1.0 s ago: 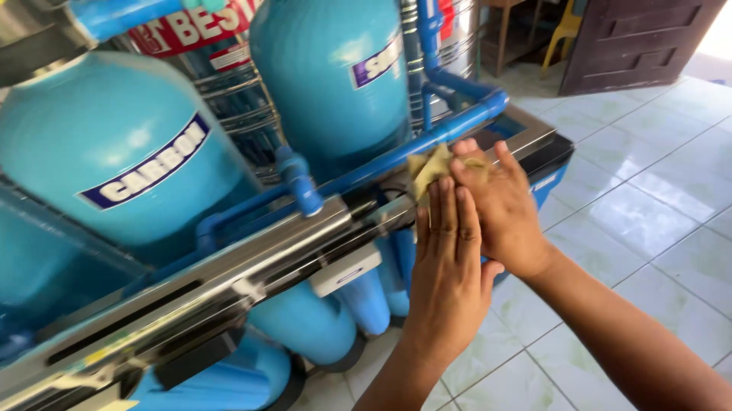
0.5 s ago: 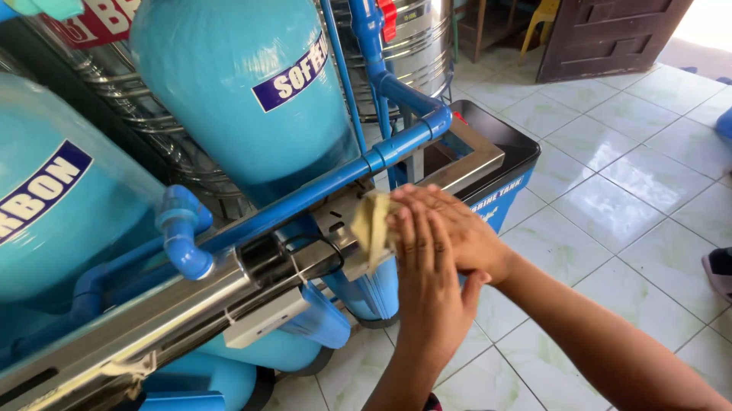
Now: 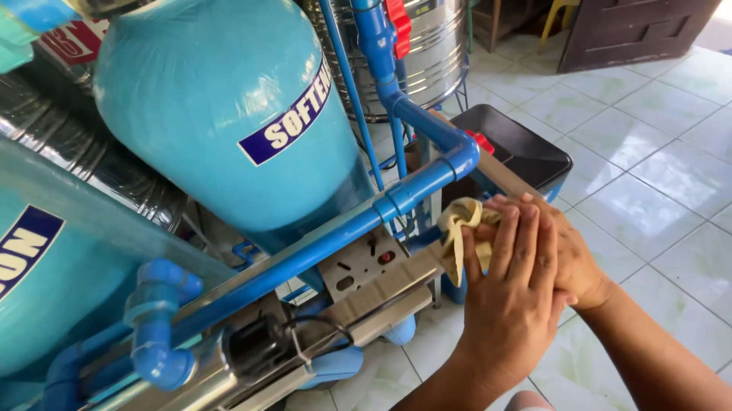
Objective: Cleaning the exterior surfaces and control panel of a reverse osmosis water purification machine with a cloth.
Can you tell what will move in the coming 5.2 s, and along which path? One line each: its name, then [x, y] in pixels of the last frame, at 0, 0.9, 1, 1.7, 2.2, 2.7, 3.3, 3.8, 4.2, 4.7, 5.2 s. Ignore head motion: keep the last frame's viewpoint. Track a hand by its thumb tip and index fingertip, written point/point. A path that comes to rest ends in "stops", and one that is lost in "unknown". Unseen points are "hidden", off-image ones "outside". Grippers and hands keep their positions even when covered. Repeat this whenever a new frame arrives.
pale yellow cleaning cloth: [465, 232] [517, 158] [539, 144] [475, 78] [540, 113] [500, 84] [556, 25] outside outside outside outside
left hand: [573, 296]/[546, 218] [620, 140]/[580, 109] [588, 149]/[557, 131] [508, 87]/[486, 77] [597, 131]/[594, 129] [545, 88]/[524, 81] [543, 27]/[537, 17] outside outside outside [474, 7]/outside
right hand: [501, 260]/[487, 225] [563, 173]/[551, 154] [558, 170]/[550, 156] [488, 81]/[490, 77] [569, 140]/[572, 139] [506, 88]/[510, 88] outside outside outside outside outside

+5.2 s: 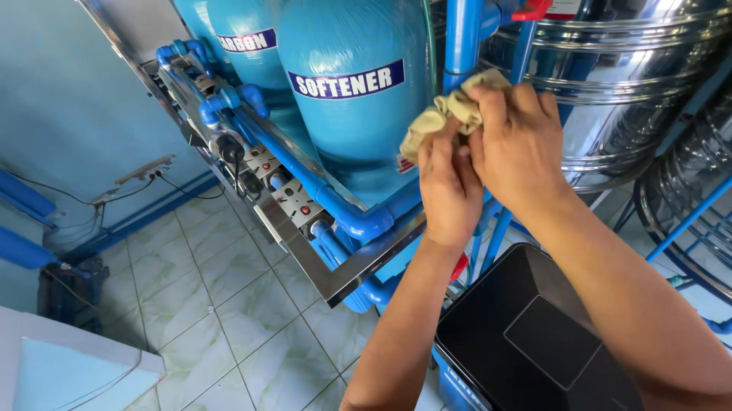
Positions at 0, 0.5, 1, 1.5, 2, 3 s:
pale yellow cleaning cloth: [454, 112] [495, 161] [458, 95] [418, 161] [443, 178] [484, 216]
left hand: [461, 148]/[456, 116] [504, 195]/[520, 163] [477, 134]/[453, 101] [455, 214]/[423, 168] [481, 227]/[460, 181] [551, 261]/[514, 218]
right hand: [476, 129]/[474, 92] [527, 156]/[545, 143] [481, 100]/[469, 79] [433, 204]/[433, 162] [463, 196]/[462, 175] [494, 214]/[492, 191]

